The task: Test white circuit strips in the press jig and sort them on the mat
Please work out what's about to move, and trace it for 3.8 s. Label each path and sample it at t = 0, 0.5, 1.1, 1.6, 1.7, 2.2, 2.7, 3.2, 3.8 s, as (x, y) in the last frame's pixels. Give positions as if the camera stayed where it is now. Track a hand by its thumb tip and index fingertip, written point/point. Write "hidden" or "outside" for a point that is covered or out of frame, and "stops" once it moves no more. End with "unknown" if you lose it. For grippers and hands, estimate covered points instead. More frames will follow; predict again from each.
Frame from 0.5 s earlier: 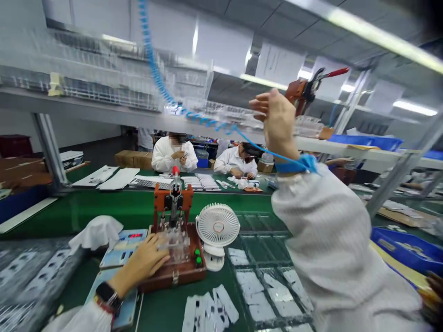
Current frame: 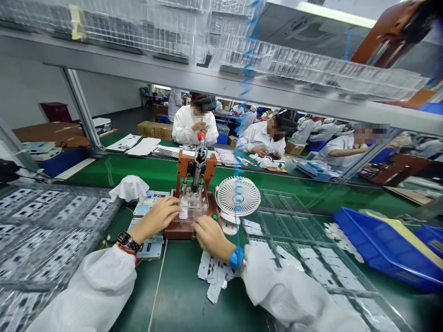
red press lever handle: (201, 136) (201, 136) (201, 136) (201, 136) (201, 136) (201, 136) (201, 136) (203, 130) (198, 178)
white circuit strip: (204, 265) (204, 265) (204, 265) (203, 267) (203, 267) (195, 212) (198, 212) (197, 211) hidden
left hand: (177, 209)/(182, 213) (148, 219)/(158, 210) (206, 275)/(213, 261) (199, 282)/(206, 252) (200, 279)/(205, 251) (196, 218)/(197, 205) (196, 216)/(201, 205) (181, 218)/(179, 202) (151, 219)/(155, 209)
right hand: (194, 229)/(189, 228) (178, 220)/(175, 208) (251, 224)/(257, 222) (242, 235)/(243, 238) (231, 243)/(232, 246) (222, 232)/(218, 233) (216, 157)/(213, 156) (198, 120)/(197, 123) (200, 200)/(185, 188)

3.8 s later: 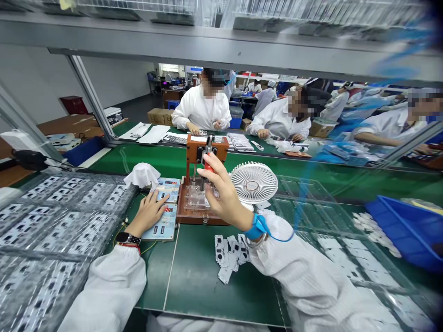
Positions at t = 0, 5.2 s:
left hand: (164, 205)/(168, 195) (160, 233)/(162, 204)
right hand: (211, 187)/(195, 175) (233, 221)/(226, 223)

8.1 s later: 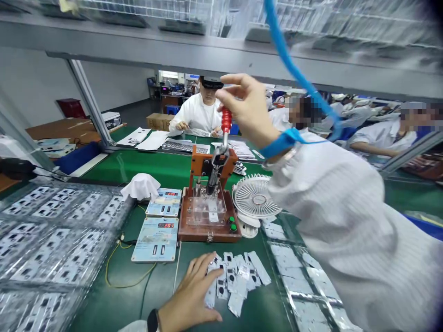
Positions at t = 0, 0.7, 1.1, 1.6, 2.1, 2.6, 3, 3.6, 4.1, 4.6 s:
red press lever handle: (226, 119) (220, 129) stops
white circuit strip: (213, 214) (213, 217) (240, 231) (273, 218) hidden hidden hidden hidden hidden hidden
white circuit strip: hidden (211, 283) (211, 283) (211, 283) (211, 283) (211, 283) (208, 280) (192, 226) (199, 213) (199, 211)
white circuit strip: hidden hidden hidden hidden hidden hidden hidden hidden (221, 276) (215, 214)
white circuit strip with black spots: hidden hidden hidden hidden hidden hidden (221, 277) (207, 263) stops
left hand: (224, 330)/(225, 275) (211, 304)/(220, 265) (210, 293)/(216, 261) (209, 294)/(216, 262) (208, 293)/(214, 260) (206, 291)/(216, 261) (201, 290)/(210, 258) (193, 233)/(196, 214) (200, 222)/(201, 204) (200, 218)/(204, 201)
right hand: (213, 100)/(218, 85) (210, 222)/(209, 213) (235, 238)/(235, 221) (275, 212)/(273, 205) (275, 222)/(260, 212) (273, 217)/(262, 205) (285, 222)/(278, 221) (219, 293)/(210, 269) (218, 289)/(212, 261) (216, 221)/(213, 212)

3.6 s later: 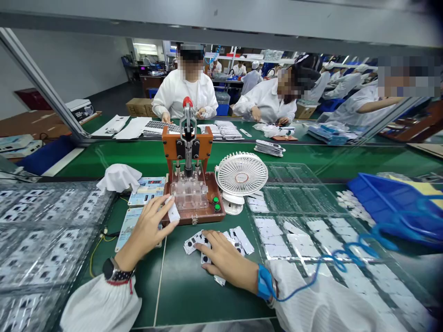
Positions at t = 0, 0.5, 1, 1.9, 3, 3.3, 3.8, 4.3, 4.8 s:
red press lever handle: (188, 102) (188, 102) (188, 102) (188, 102) (188, 102) (187, 90) (187, 165) stops
white circuit strip: (172, 211) (181, 197) stops
white circuit strip: hidden (206, 252) (197, 197) stops
left hand: (174, 218)/(177, 199) (183, 206)/(183, 189) (182, 202)/(186, 185) (184, 204)/(186, 191) (158, 208)/(155, 192) (144, 235)/(148, 201) (145, 240)/(156, 203) (140, 234)/(151, 199) (136, 243)/(149, 200)
right hand: (205, 266)/(196, 247) (202, 264)/(196, 241) (197, 204)/(195, 195) (199, 201)/(196, 194) (228, 118)/(225, 115) (178, 72)/(175, 68) (200, 194)/(183, 204) (226, 222)/(217, 226) (234, 209)/(232, 208)

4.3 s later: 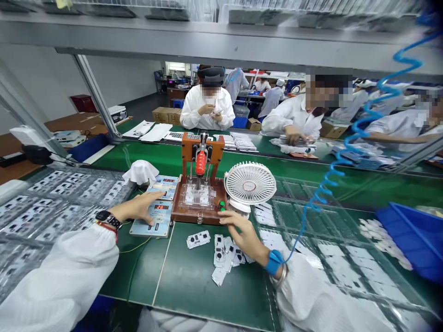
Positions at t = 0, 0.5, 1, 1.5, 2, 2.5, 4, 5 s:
white circuit strip with black spots: (198, 239) (198, 239) (199, 238) (208, 242) (194, 240) hidden hidden hidden
left hand: (152, 221)/(164, 193) (147, 228)/(163, 193) (182, 248)/(191, 246) (206, 251)/(212, 228) (190, 245)/(197, 231) (212, 263)/(221, 245) (208, 270)/(215, 241) (215, 276)/(218, 242)
right hand: (229, 223)/(220, 225) (239, 213)/(237, 212) (223, 239)/(216, 236) (216, 257)/(212, 240) (221, 281)/(220, 246) (218, 279)/(218, 248) (236, 260)/(215, 240) (195, 174)/(191, 167)

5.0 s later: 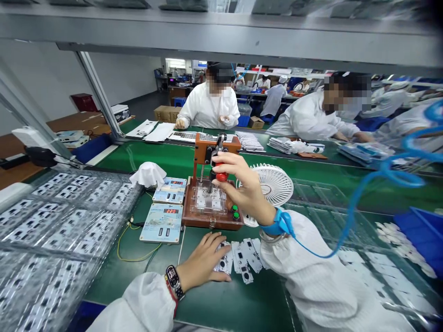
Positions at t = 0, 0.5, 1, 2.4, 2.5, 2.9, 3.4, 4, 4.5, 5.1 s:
red press lever handle: (221, 172) (233, 137) (222, 115) stops
white circuit strip: (201, 201) (201, 201) (201, 201) (202, 205) (203, 212) (305, 220) (303, 220) (310, 226) stops
white circuit strip: (216, 203) (216, 203) (216, 203) (216, 206) (234, 209) (309, 220) (307, 219) (313, 227) stops
white circuit strip: hidden hidden hidden hidden hidden (207, 260) (201, 262) (189, 218) (202, 201) (202, 200)
white circuit strip: hidden hidden hidden hidden hidden hidden hidden (223, 256) (225, 248) (220, 209)
left hand: (232, 286)/(232, 249) (228, 292)/(232, 246) (226, 287)/(230, 246) (216, 278)/(221, 253) (216, 278)/(221, 254) (215, 274)/(220, 253) (200, 275)/(211, 246) (189, 224)/(196, 208) (203, 205)/(205, 189) (204, 206)/(206, 196)
right hand: (216, 181)/(212, 173) (228, 133)/(226, 126) (234, 190)/(229, 188) (197, 210)/(195, 195) (196, 220)/(195, 204) (297, 221)/(305, 214) (302, 211)/(300, 207) (257, 257)/(245, 250) (222, 268)/(213, 243) (219, 211)/(214, 200)

